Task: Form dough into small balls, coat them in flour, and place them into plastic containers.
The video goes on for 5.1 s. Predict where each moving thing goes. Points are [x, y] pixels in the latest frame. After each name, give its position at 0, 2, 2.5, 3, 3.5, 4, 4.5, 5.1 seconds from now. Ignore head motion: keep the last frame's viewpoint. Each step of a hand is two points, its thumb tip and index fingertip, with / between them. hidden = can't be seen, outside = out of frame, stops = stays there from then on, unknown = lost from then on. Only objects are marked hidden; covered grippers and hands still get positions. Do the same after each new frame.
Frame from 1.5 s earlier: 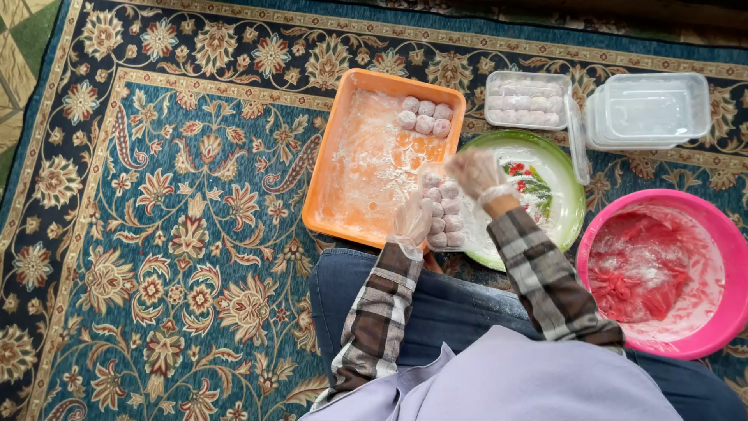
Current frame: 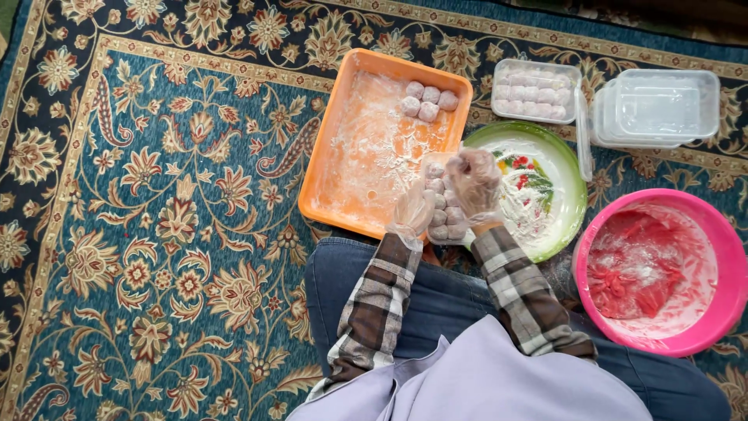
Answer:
clear plastic container: [445, 201] [438, 196] [453, 221] [435, 206] [441, 199] [440, 203] [436, 203] [437, 212]
floured dough ball: [410, 106] [410, 106] [407, 111] [462, 174] hidden hidden hidden [454, 237]
left hand: [429, 191]/[424, 192] [426, 178]/[420, 184] [437, 214]/[435, 214] [423, 186]/[407, 187] [421, 192]/[414, 196] [439, 195]/[431, 201] [445, 203]/[431, 206] [413, 202]/[410, 213]
right hand: [457, 157]/[460, 160] [421, 111]/[418, 105] [408, 114]/[409, 107] [449, 179]/[456, 167] [464, 214]/[470, 220] [465, 233]/[474, 230] [464, 219]/[463, 226] [455, 235]/[454, 229]

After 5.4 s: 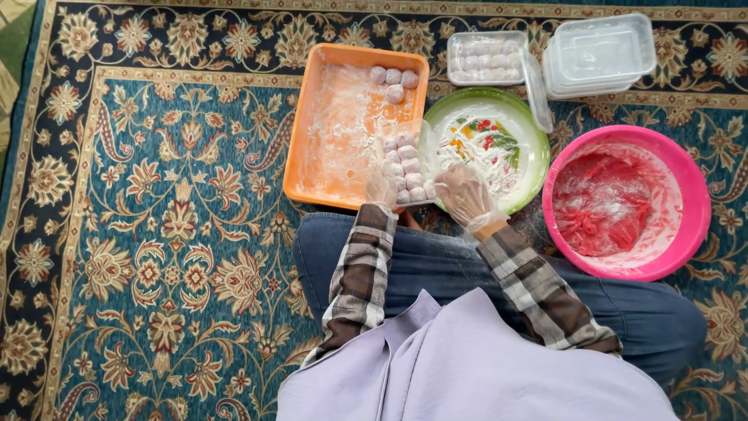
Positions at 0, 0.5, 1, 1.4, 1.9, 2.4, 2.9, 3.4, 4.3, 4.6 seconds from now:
clear plastic container: [407, 165] [403, 160] [407, 151] [423, 165] [408, 150] [411, 152] [409, 150] [412, 150] [412, 146] [419, 142]
floured dough ball: [431, 191] [427, 185] [431, 174] [443, 187] [430, 176] [434, 178] [433, 175] [434, 177] [436, 169] [441, 164]
floured dough ball: [394, 94] [394, 94] [395, 84] [398, 87] [420, 123] [426, 143] [431, 159] [433, 163] [433, 155] [438, 152]
floured dough ball: [409, 80] [409, 80] [409, 80] [409, 80] [409, 80] [409, 80] [409, 80] [409, 80] [415, 67] [419, 67]
left hand: [406, 152]/[396, 164] [411, 153]/[392, 162] [406, 142]/[396, 148] [407, 194]/[403, 199] [386, 160]/[392, 168] [386, 147]/[388, 158] [384, 144]/[387, 155] [381, 146]/[386, 155] [368, 115]/[378, 129] [364, 121]/[372, 132]
right hand: [439, 188]/[436, 183] [431, 152]/[429, 150] [391, 87]/[392, 74] [395, 99]/[398, 92] [413, 122]/[415, 116] [420, 142]/[426, 138] [428, 145]/[435, 149] [434, 159]/[442, 156] [410, 72]/[407, 62] [409, 65]/[416, 69]

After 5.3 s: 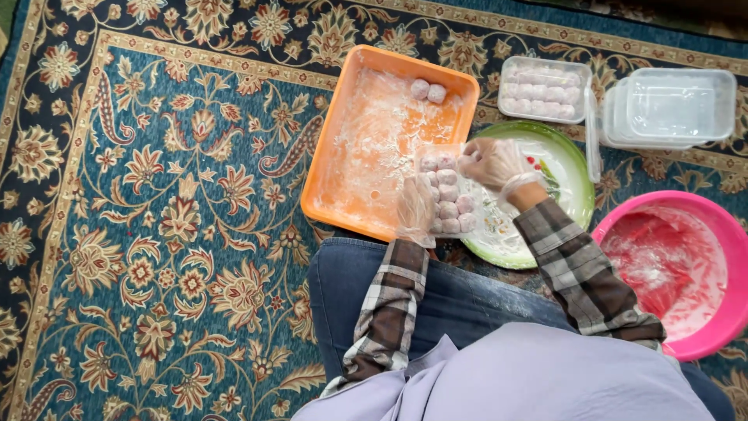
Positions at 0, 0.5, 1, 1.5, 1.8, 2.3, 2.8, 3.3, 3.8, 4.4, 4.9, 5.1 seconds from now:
floured dough ball: [466, 163] [464, 184] [465, 190] [465, 186] [464, 185] [465, 188] [465, 188] [465, 189] [465, 189] hidden hidden hidden
floured dough ball: [436, 94] [436, 94] [436, 94] [436, 94] [434, 91] [440, 112] [468, 157] [463, 168] hidden hidden hidden hidden
right hand: [457, 171]/[463, 161] [463, 174]/[473, 176] [463, 195]/[481, 195] [462, 130]/[466, 136] [426, 106]/[426, 75] [433, 101]/[439, 105] [461, 160]/[469, 146] [462, 166]/[471, 166] [467, 165]/[473, 162] [461, 177]/[467, 174] [457, 191]/[458, 183] [455, 195]/[456, 187]

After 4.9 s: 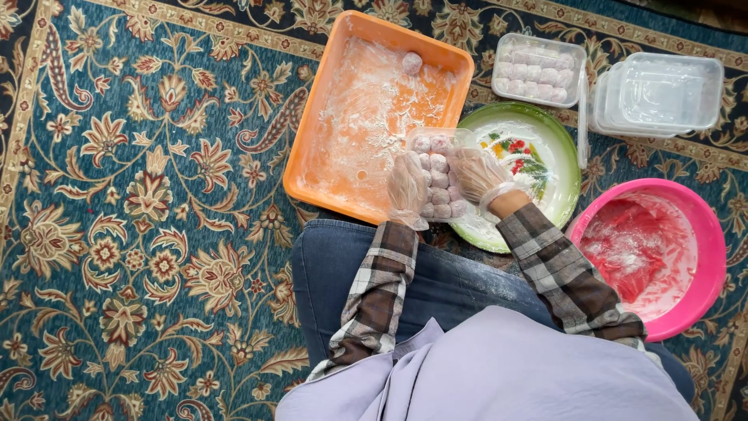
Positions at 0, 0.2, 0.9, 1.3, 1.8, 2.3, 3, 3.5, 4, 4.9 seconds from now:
floured dough ball: [411, 63] [411, 63] [406, 56] [424, 73] [457, 142] [455, 144] stops
left hand: [410, 156]/[411, 166] [408, 158]/[410, 167] [416, 140]/[415, 148] [415, 151]/[415, 156] [412, 159]/[414, 166] [412, 157]/[413, 167] [407, 156]/[410, 166] [411, 160]/[413, 167] [412, 160]/[413, 169] [415, 166]/[418, 165]
right hand: [452, 174]/[452, 165] [450, 178]/[451, 170] [414, 73]/[397, 52] [418, 63]/[419, 64] [456, 144]/[460, 134] [451, 149]/[460, 148] [467, 156]/[468, 150] [464, 149]/[465, 147] [472, 142]/[467, 131] [540, 214]/[537, 211]

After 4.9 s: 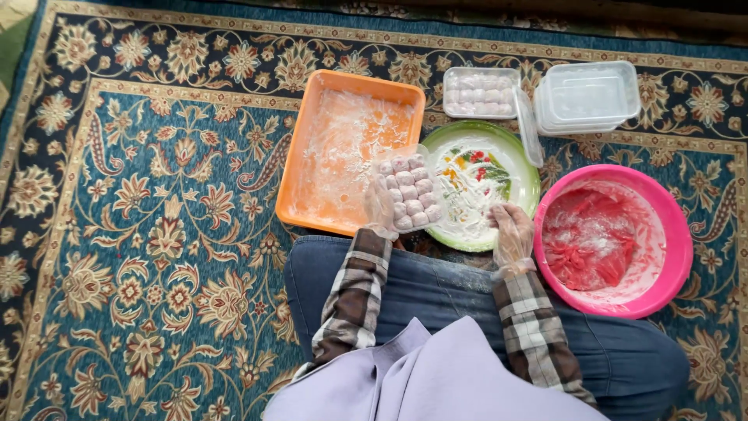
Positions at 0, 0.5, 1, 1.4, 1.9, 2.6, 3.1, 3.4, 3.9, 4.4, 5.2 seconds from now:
clear plastic container: [408, 191] [493, 250] [512, 262] [482, 243] [445, 226] [466, 235] [468, 235] [472, 238] [463, 214] [478, 186] [487, 92]
clear plastic lid: [528, 127] [528, 127] [528, 127] [525, 136] [455, 216] [466, 228] [466, 230] [470, 234] [461, 209] [477, 182] [487, 89]
floured dough ball: [434, 213] [512, 271] [530, 279] [508, 259] hidden hidden hidden hidden hidden hidden hidden
floured dough ball: [428, 200] [507, 255] [524, 264] [499, 245] hidden hidden hidden hidden hidden hidden hidden
floured dough ball: [423, 186] [503, 239] [519, 251] [492, 231] hidden hidden hidden hidden hidden hidden hidden
floured dough ball: [420, 174] [499, 225] [516, 237] [486, 218] hidden hidden hidden hidden hidden hidden hidden
floured dough ball: [415, 163] [497, 213] [512, 226] [481, 206] hidden hidden hidden hidden hidden hidden hidden
left hand: [383, 180]/[388, 181] [491, 242]/[476, 221] [491, 257]/[485, 227] [472, 226]/[457, 199] [438, 214]/[409, 203] [468, 230]/[430, 210] [469, 233]/[446, 209] [458, 230]/[448, 219] [456, 226]/[439, 209] [461, 212]/[446, 201] [430, 194]/[424, 187]
right hand: [493, 204]/[492, 204] [513, 248]/[512, 232] [552, 188]/[521, 191] [522, 159]/[521, 164] [472, 260]/[477, 262] [512, 241]/[520, 225] [506, 237]/[503, 228] [511, 240]/[507, 228] [525, 238]/[503, 224] [495, 199]/[500, 191] [510, 98]/[521, 104]

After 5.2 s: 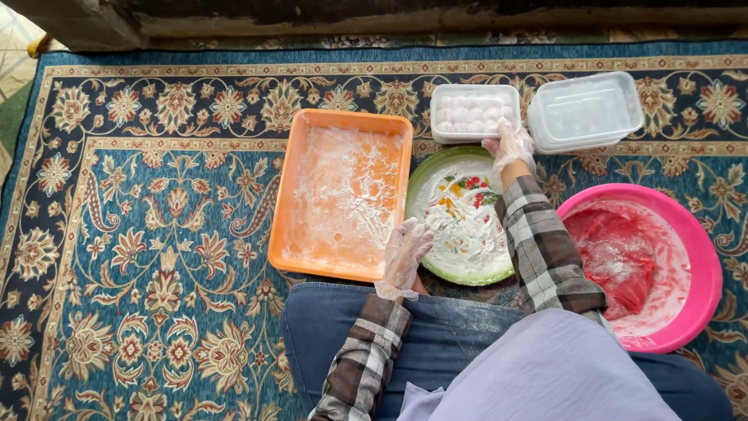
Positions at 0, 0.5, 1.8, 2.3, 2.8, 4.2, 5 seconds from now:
left hand: [419, 231]/[413, 222] [419, 231]/[412, 221] [533, 285]/[513, 301] [584, 272]/[578, 253] [577, 271]/[572, 255] stops
right hand: [499, 118]/[512, 122] [493, 129]/[502, 125] [600, 271]/[604, 260] [600, 281]/[608, 272] [590, 299]/[631, 266] [564, 250]/[578, 228] [572, 249]/[567, 236]

